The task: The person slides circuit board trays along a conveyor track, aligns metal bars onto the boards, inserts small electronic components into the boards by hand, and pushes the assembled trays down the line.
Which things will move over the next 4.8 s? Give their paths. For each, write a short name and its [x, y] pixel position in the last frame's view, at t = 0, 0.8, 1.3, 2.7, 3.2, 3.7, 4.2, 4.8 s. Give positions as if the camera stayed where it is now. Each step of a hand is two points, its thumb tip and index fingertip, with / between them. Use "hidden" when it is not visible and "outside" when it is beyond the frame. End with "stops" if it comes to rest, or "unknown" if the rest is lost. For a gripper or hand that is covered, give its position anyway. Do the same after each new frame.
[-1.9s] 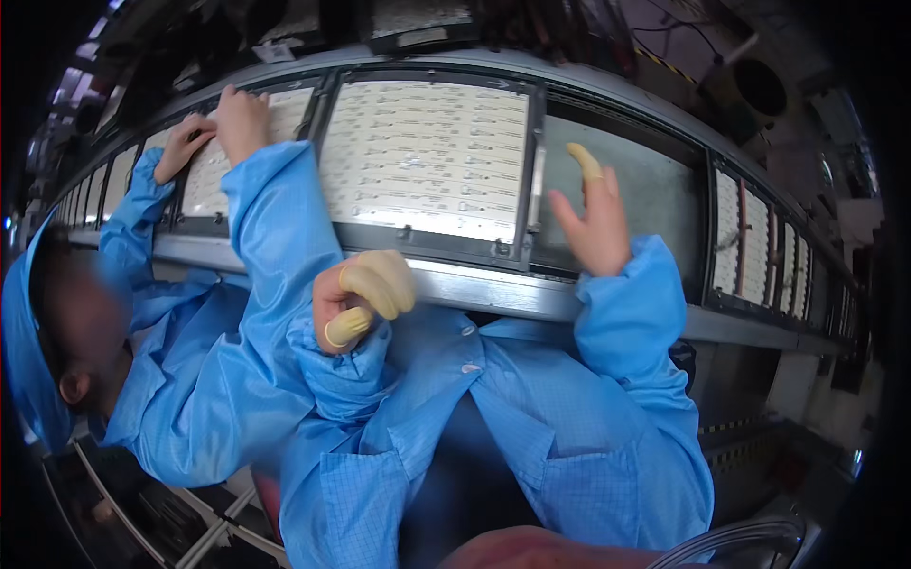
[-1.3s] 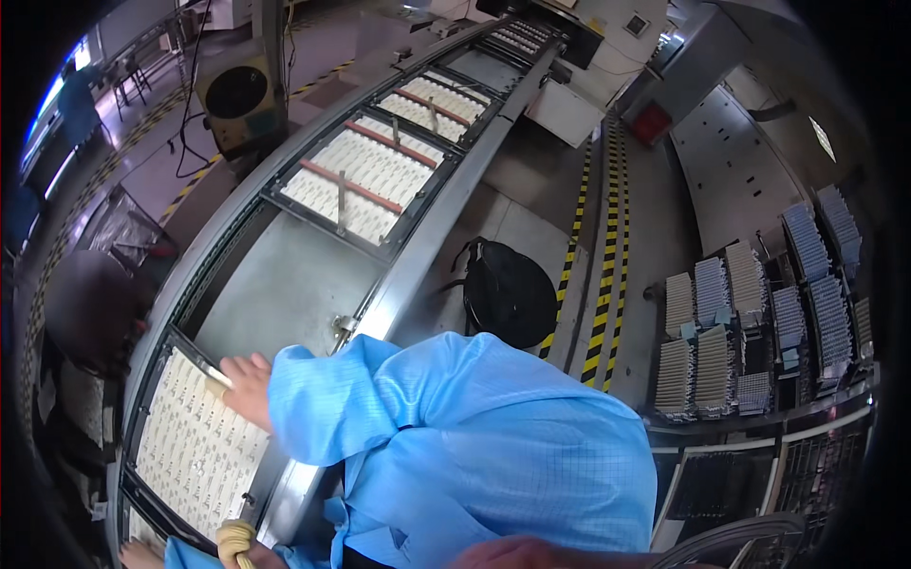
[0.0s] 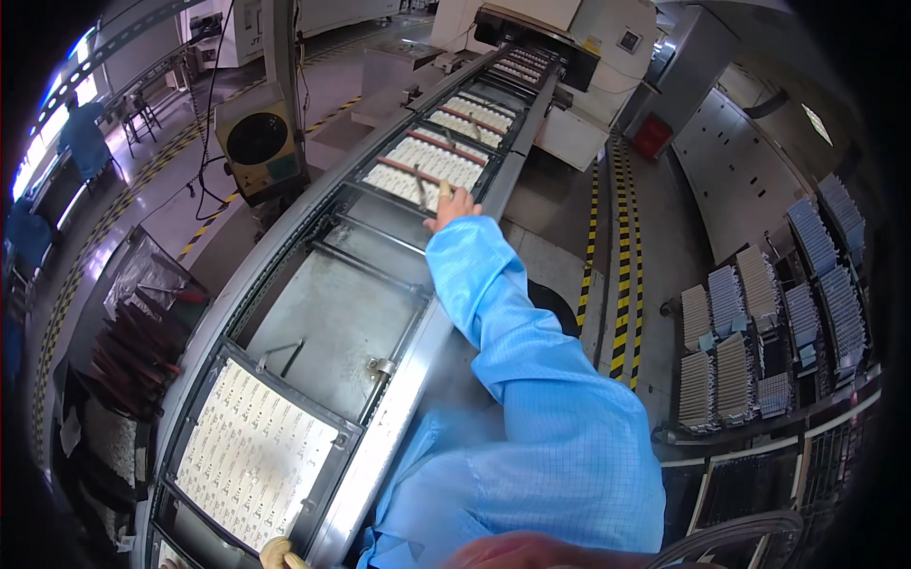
black tray with white circuit boards: [424, 171] [415, 154] [421, 147] [399, 208] stops
black tray with white circuit boards: [256, 455] [251, 402] hidden [255, 431] [257, 440] stops
left hand: [296, 558]/[301, 553] [280, 425]/[267, 427] [261, 371]/[248, 366] [317, 450]/[293, 448] [283, 480]/[266, 477] [284, 488]/[269, 485] [285, 493]/[277, 489] [289, 488]/[285, 487]
right hand: [429, 225]/[446, 186] [420, 187]/[441, 161] [427, 176]/[447, 157] [324, 291]/[311, 269] [368, 426]/[275, 435] [369, 438]/[278, 460] [305, 358]/[298, 352] [322, 397]/[321, 391]

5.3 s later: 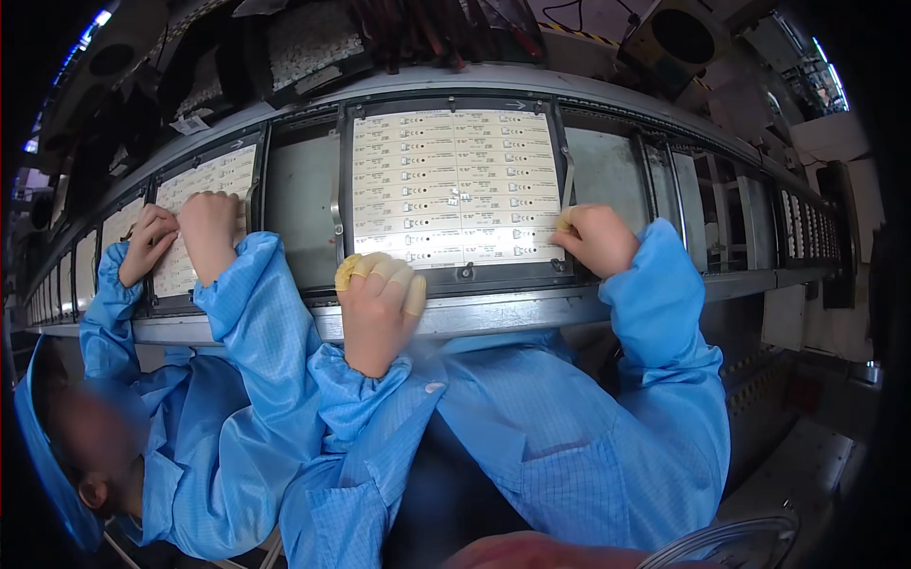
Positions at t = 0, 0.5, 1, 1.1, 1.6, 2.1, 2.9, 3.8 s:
black tray with white circuit boards: [454, 188] [434, 189] [415, 191] [409, 193] [408, 188] [416, 193] [429, 189] [429, 189]
left hand: [416, 282]/[411, 273] [404, 285]/[398, 263] [402, 283]/[393, 265] [400, 280]/[387, 264] [396, 284]/[386, 266] [386, 279]/[381, 264] [476, 182]/[482, 134] [513, 209]/[513, 147]
right hand: [556, 237]/[567, 235] [466, 212]/[450, 193] [371, 67]/[352, 56] outside [416, 25]/[423, 0] [420, 36]/[431, 8] [513, 220]/[517, 170] [548, 228]/[559, 192]

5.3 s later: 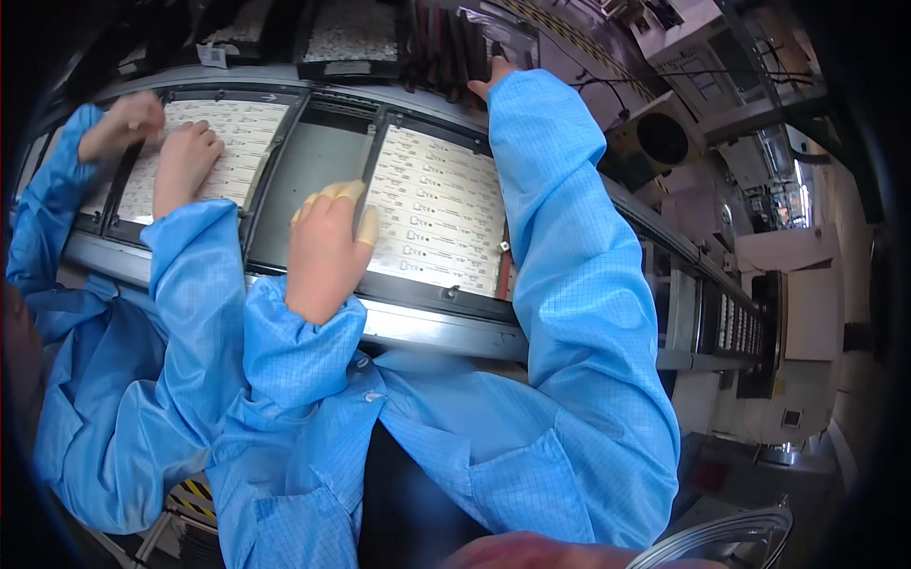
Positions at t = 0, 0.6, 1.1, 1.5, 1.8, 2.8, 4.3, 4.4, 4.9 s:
black tray with white circuit boards: [444, 211] [444, 211] [444, 211] [444, 211] [444, 211] [444, 211] [486, 204] [479, 203] [503, 189]
black tray with white circuit boards: [202, 164] [202, 164] [202, 164] [202, 164] [202, 164] [202, 164] [160, 143] [134, 143] [111, 126]
red metal bar: hidden [497, 48] [439, 154] [477, 193] [487, 208] [475, 208] [474, 192] stops
left hand: [375, 217]/[364, 185] [382, 236]/[343, 248] [444, 129]/[446, 142] [487, 175]/[482, 180] [443, 148]/[423, 139] [459, 146]/[443, 145] [178, 186]/[169, 178] [152, 188]/[145, 179] [110, 173]/[105, 178]
right hand: [471, 83]/[488, 63] [518, 77]/[518, 44] [476, 237]/[490, 179] [471, 245]/[494, 196] [481, 247]/[502, 202] [462, 239]/[491, 202] [458, 249]/[490, 235] [460, 252]/[493, 241] [497, 245]/[523, 250]

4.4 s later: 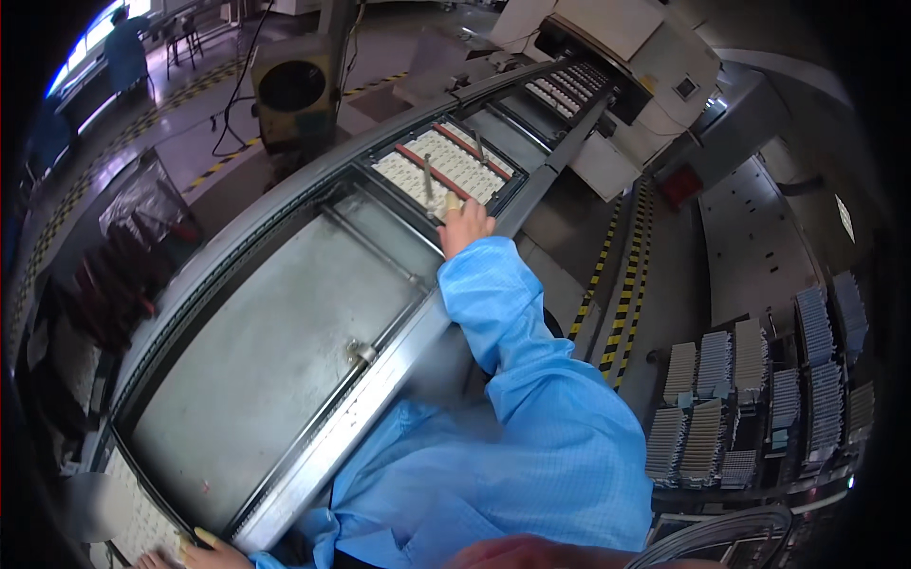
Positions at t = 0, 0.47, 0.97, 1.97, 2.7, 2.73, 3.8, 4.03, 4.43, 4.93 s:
black tray with white circuit boards: [443, 169] [438, 152] [434, 132] [409, 128] [409, 128] [409, 128] [409, 128] [409, 128] hidden hidden
left hand: [191, 529]/[177, 532] outside unknown
right hand: [441, 230]/[452, 197] [449, 201]/[467, 182] [451, 169]/[467, 163] [396, 156]/[397, 150] [213, 280]/[203, 256] [199, 294]/[187, 270] unknown

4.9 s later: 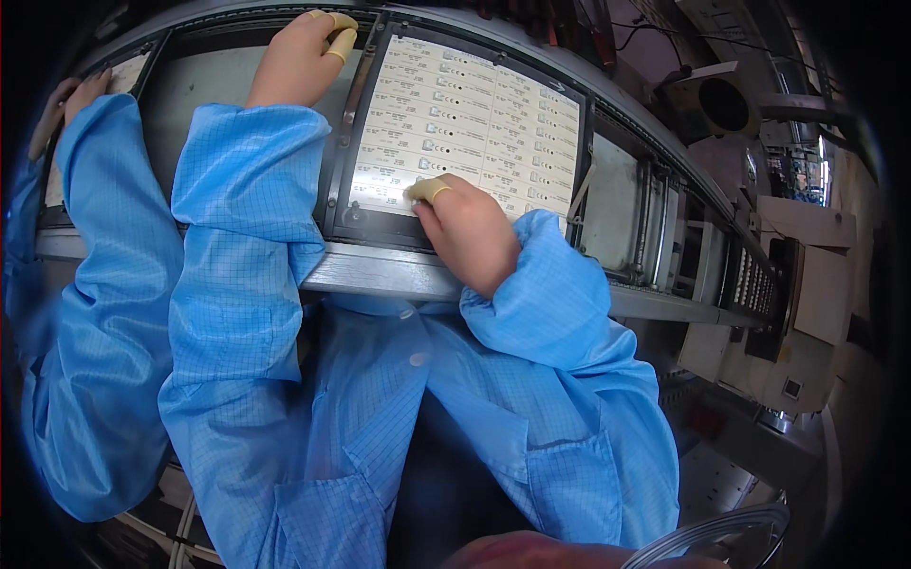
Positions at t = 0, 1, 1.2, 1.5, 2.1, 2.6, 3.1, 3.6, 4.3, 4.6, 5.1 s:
grey metal bar: hidden hidden hidden hidden hidden outside [587, 3] [489, 132] [513, 139] [510, 139] [511, 150]
left hand: [339, 37]/[345, 23] [336, 35]/[337, 23] [340, 36]/[340, 26] [337, 39]/[335, 30] [336, 44]/[337, 32] [325, 45]/[326, 37] [344, 29]/[355, 16] [518, 106]/[498, 117] [463, 125]/[499, 96] [475, 131]/[521, 103] [496, 169]/[512, 116]
right hand: [420, 209]/[414, 197] [420, 211]/[415, 200] [424, 211]/[419, 200] [425, 215]/[420, 201] [468, 199]/[463, 178] [539, 8]/outside [618, 67]/[603, 35] [496, 226]/[519, 163] [502, 178]/[527, 146] [493, 183]/[513, 156] [542, 212]/[555, 180]

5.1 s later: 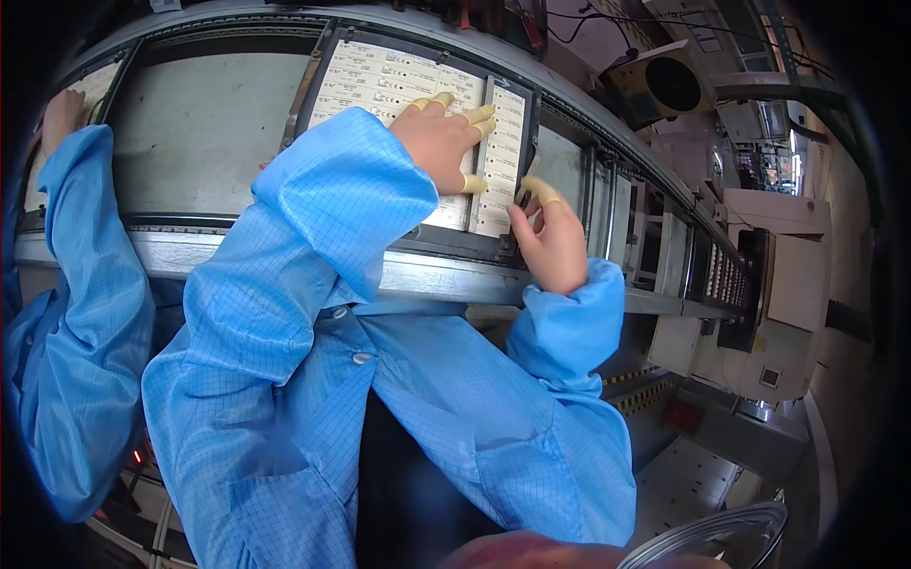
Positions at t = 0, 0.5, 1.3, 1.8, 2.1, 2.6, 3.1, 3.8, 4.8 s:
red metal bar: hidden hidden hidden outside outside [518, 22] [464, 151] [447, 149] [445, 149]
left hand: [468, 172]/[483, 122] [470, 195]/[485, 121] [303, 94]/[290, 61] [270, 168]/[270, 152] [276, 159]/[277, 148] [296, 153]/[284, 168] [376, 154]/[362, 148] [377, 140]/[358, 142] [441, 109]/[423, 104]
right hand: [511, 210]/[524, 181] [509, 202]/[510, 198] [521, 71]/[532, 63] [492, 22]/[503, 12] [499, 26]/[510, 7] [522, 44]/[532, 14] [458, 198]/[476, 152] [440, 192]/[460, 150] [434, 185]/[455, 145]

